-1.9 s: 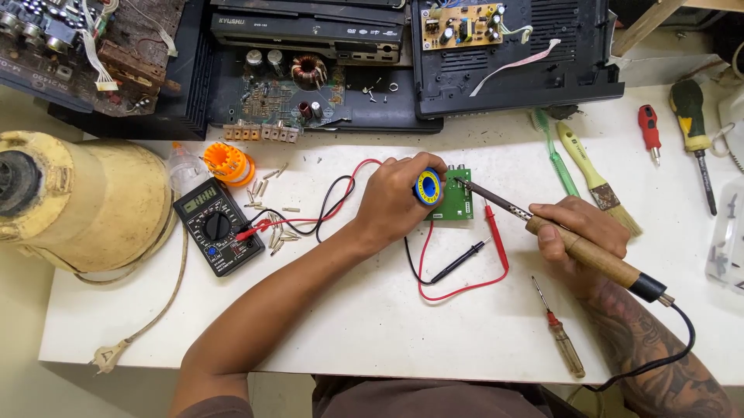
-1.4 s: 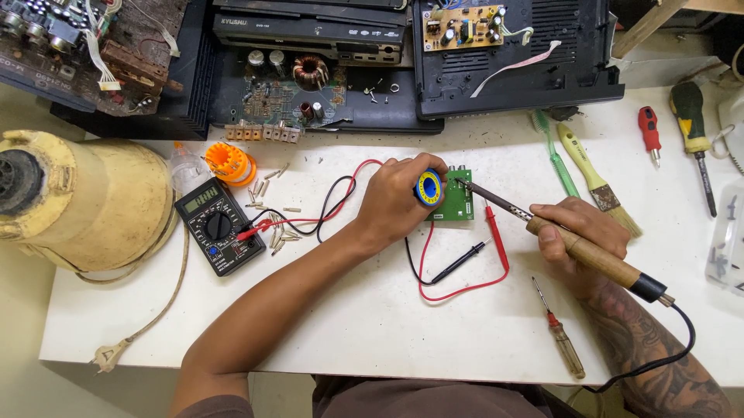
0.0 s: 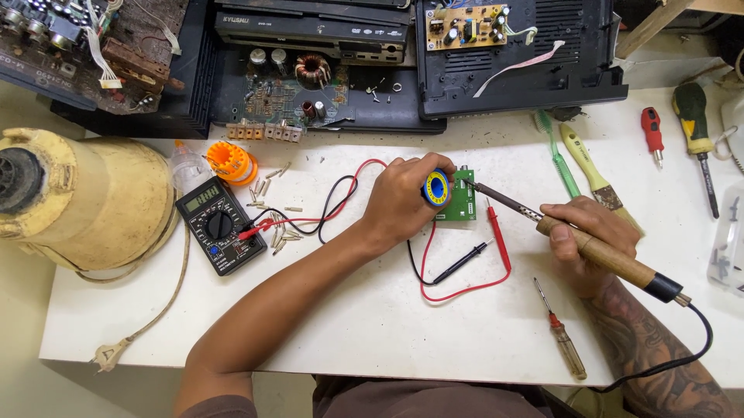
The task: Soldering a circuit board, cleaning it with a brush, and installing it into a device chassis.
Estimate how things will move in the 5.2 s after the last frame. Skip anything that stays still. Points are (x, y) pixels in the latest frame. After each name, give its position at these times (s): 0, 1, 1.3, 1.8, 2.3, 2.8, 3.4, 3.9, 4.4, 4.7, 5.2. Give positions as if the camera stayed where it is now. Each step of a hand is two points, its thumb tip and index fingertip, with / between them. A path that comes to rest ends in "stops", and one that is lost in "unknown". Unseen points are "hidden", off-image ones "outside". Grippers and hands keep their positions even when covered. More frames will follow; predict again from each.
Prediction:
right hand: (558, 222)/(548, 210) (558, 221)/(548, 209) (558, 220)/(547, 209) (572, 223)/(564, 207) (565, 221)/(555, 208) stops

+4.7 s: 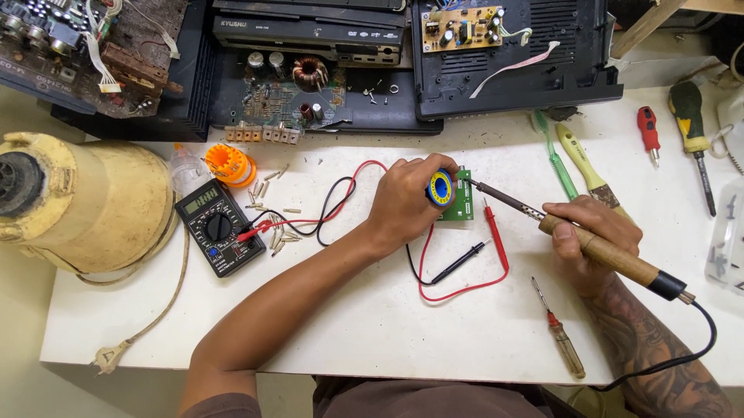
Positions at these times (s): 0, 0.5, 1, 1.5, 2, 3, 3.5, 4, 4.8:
wooden-handled soldering iron: (579, 238) (579, 237) (578, 238) (580, 238) (579, 238) (578, 238) (595, 230) (577, 235) (527, 252)
blue and yellow solder spool: (439, 187) (440, 188) (438, 188) (438, 188) (440, 188) (443, 190) (429, 183) (432, 278) (429, 256)
left hand: (448, 189)/(454, 174) (450, 188)/(453, 173) (448, 187)/(453, 174) (447, 189)/(452, 173) (447, 190)/(453, 173) (450, 190)/(456, 175) (447, 175)/(445, 166) (460, 279)/(466, 268) (462, 267)/(463, 242)
right hand: (562, 221)/(551, 208) (561, 221)/(550, 207) (561, 221)/(550, 208) (564, 220)/(552, 207) (562, 221)/(551, 207) (561, 219)/(551, 207) (590, 226)/(588, 201) (519, 263)/(545, 249) (483, 267)/(504, 272)

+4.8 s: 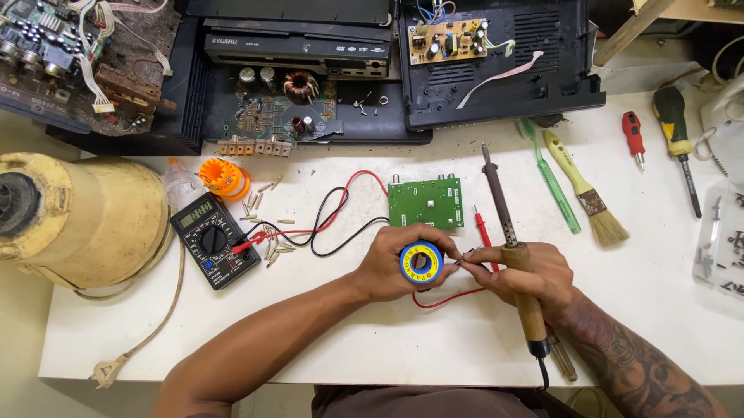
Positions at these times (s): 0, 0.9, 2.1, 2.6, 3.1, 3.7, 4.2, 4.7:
wooden-handled soldering iron: (516, 258) (516, 251) (581, 221) (578, 227) (572, 228) stops
blue and yellow solder spool: (421, 264) (416, 253) (409, 203) (410, 203) (413, 203) stops
left hand: (453, 273)/(454, 249) (447, 257)/(445, 243) (434, 198)/(426, 187) (434, 198)/(427, 188) stops
right hand: (474, 273)/(494, 278) (470, 266)/(493, 268) (564, 201)/(583, 200) (557, 206)/(568, 208) stops

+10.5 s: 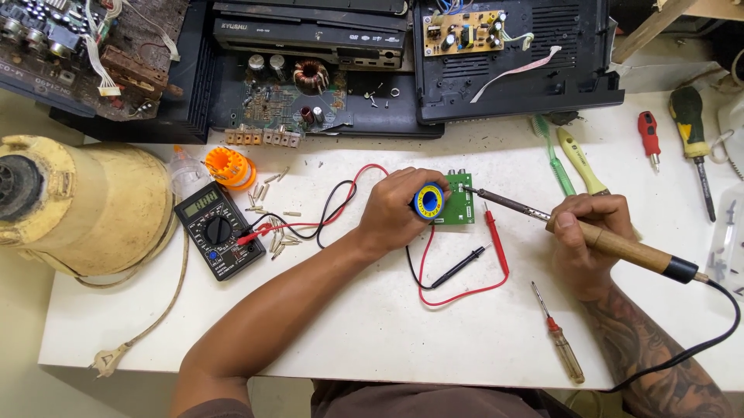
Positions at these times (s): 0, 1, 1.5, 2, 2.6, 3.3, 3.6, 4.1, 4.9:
wooden-handled soldering iron: (585, 233) (700, 202) (697, 139) (685, 107) (667, 110) stops
blue and yellow solder spool: (429, 202) (379, 193) (364, 195) (364, 192) (362, 192) (367, 192) (364, 189) stops
small green circuit board: (452, 202) (452, 202) (452, 202) (452, 202) (452, 202) (452, 202) (432, 202) (450, 183) (464, 183)
left hand: (449, 196)/(445, 185) (412, 193)/(398, 179) (393, 204)/(378, 174) (392, 200)/(377, 171) (388, 200)/(377, 175) (376, 200)/(379, 166) (373, 201)/(374, 155) (381, 203)/(367, 145) (436, 241)/(414, 160)
right hand: (565, 212)/(576, 213) outside/(722, 200) (679, 149)/(667, 135) (665, 109)/(660, 93) (626, 145)/(638, 116) (477, 228)/(470, 176) (453, 244)/(448, 172) (471, 212)/(464, 177) (502, 180)/(490, 181)

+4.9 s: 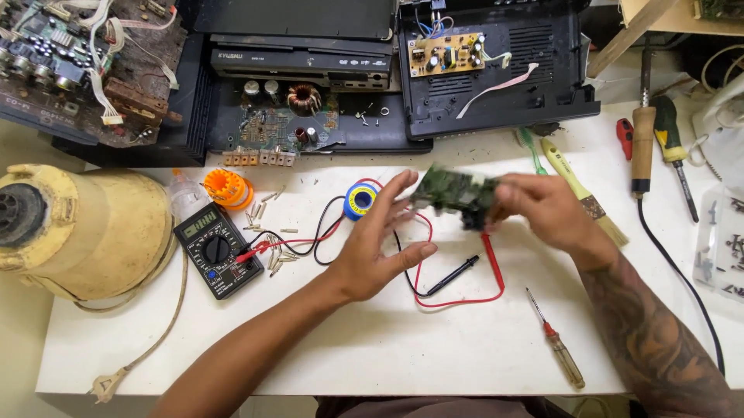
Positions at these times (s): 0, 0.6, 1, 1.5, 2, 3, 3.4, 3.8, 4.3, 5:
small green circuit board: (455, 194) (430, 220) (435, 220) (435, 224) (437, 223) stops
paintbrush with pale yellow-green handle: (584, 194) (584, 194) (591, 176) (462, 223) (450, 249) (494, 214) (443, 269) (455, 240) (474, 226) (461, 240)
left hand: (432, 251)/(407, 174) (430, 251)/(424, 186) (431, 252)/(423, 192) (422, 254)/(420, 180) (428, 252)/(419, 185) (422, 253)/(430, 196) (415, 253)/(429, 191) (418, 255)/(415, 173) (424, 251)/(419, 174) (432, 243)/(424, 183)
right hand: (493, 190)/(482, 191) (565, 170)/(577, 144) (589, 177)/(601, 166) (455, 230)/(448, 217) (440, 257)/(435, 236) (488, 215)/(485, 206) (430, 273)/(423, 268) (444, 240)/(432, 226) (467, 229)/(456, 221) (452, 250)/(444, 244)

